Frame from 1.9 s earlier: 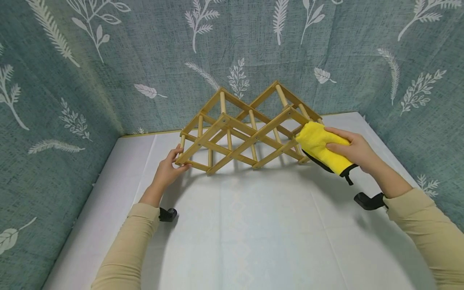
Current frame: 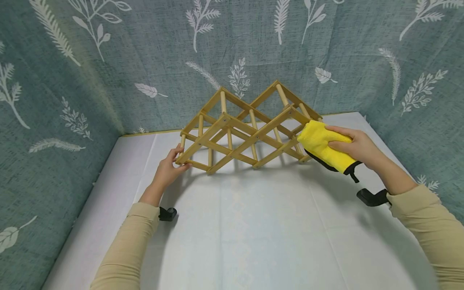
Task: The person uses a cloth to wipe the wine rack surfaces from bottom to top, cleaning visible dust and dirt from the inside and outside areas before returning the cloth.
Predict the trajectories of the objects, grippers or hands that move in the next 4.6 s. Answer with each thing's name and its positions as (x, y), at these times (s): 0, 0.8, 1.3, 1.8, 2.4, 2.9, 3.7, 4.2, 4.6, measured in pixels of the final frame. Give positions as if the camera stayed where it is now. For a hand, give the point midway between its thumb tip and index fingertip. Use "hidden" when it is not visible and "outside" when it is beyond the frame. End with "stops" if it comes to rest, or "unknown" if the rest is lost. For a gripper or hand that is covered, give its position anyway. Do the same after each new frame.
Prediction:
yellow cloth with black trim: (326, 147) (240, 184) (222, 183) (243, 168) (277, 143) (281, 145) (222, 181) (254, 159) (280, 143)
right hand: (320, 135) (231, 174) (215, 173) (236, 158) (274, 130) (276, 132) (217, 172) (251, 150) (279, 131)

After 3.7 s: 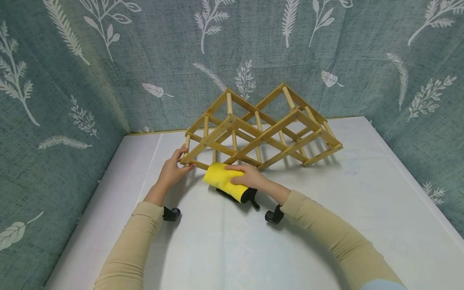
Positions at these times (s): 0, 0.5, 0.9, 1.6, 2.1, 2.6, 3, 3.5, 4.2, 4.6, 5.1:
yellow cloth with black trim: (227, 182) (259, 161) (286, 145) (307, 128) (224, 169) (219, 156) (249, 130) (227, 161) (249, 132) (351, 122) (343, 146)
right hand: (222, 173) (257, 151) (285, 133) (306, 120) (223, 158) (218, 144) (253, 120) (227, 149) (254, 122) (357, 117) (347, 139)

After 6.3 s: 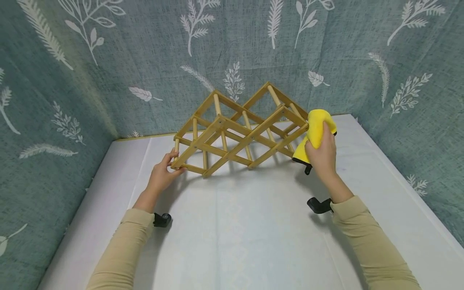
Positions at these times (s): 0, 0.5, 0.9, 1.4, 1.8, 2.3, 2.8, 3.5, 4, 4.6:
yellow cloth with black trim: (314, 135) (327, 142) (318, 138) (313, 136) (325, 141) (309, 137) (324, 133) (314, 139) (308, 136) (302, 131)
right hand: (311, 131) (326, 135) (309, 134) (310, 130) (322, 134) (302, 131) (324, 129) (307, 135) (302, 130) (293, 127)

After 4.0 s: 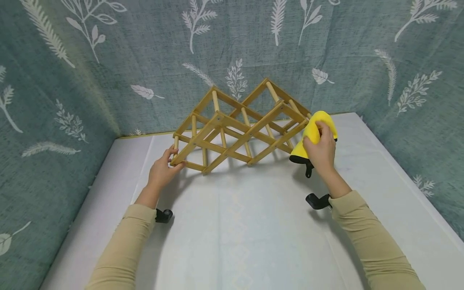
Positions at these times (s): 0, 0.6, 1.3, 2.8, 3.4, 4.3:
yellow cloth with black trim: (312, 135) (306, 130) (286, 123) (286, 145) (302, 133) (295, 134)
right hand: (305, 129) (296, 126) (283, 118) (287, 136) (295, 128) (295, 127)

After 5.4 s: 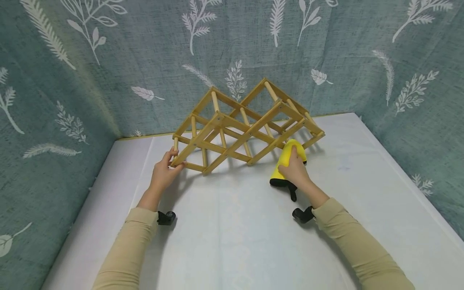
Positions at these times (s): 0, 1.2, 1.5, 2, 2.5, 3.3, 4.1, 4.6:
yellow cloth with black trim: (286, 161) (281, 168) (273, 167) (302, 173) (277, 165) (264, 159) (269, 169) (248, 161)
right hand: (282, 155) (279, 162) (273, 160) (300, 166) (277, 158) (264, 151) (268, 160) (247, 150)

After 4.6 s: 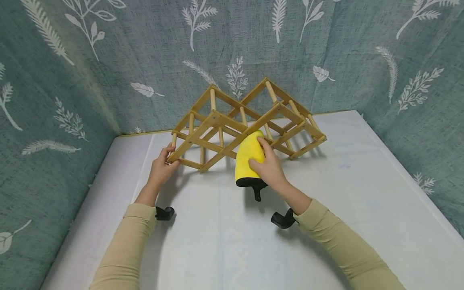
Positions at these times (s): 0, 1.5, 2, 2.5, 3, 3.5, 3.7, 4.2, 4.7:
yellow cloth with black trim: (249, 159) (249, 156) (227, 145) (240, 160) (235, 148) (223, 146) (238, 163) (283, 178) (250, 180)
right hand: (248, 148) (248, 147) (226, 132) (238, 147) (233, 136) (221, 136) (235, 152) (276, 168) (246, 169)

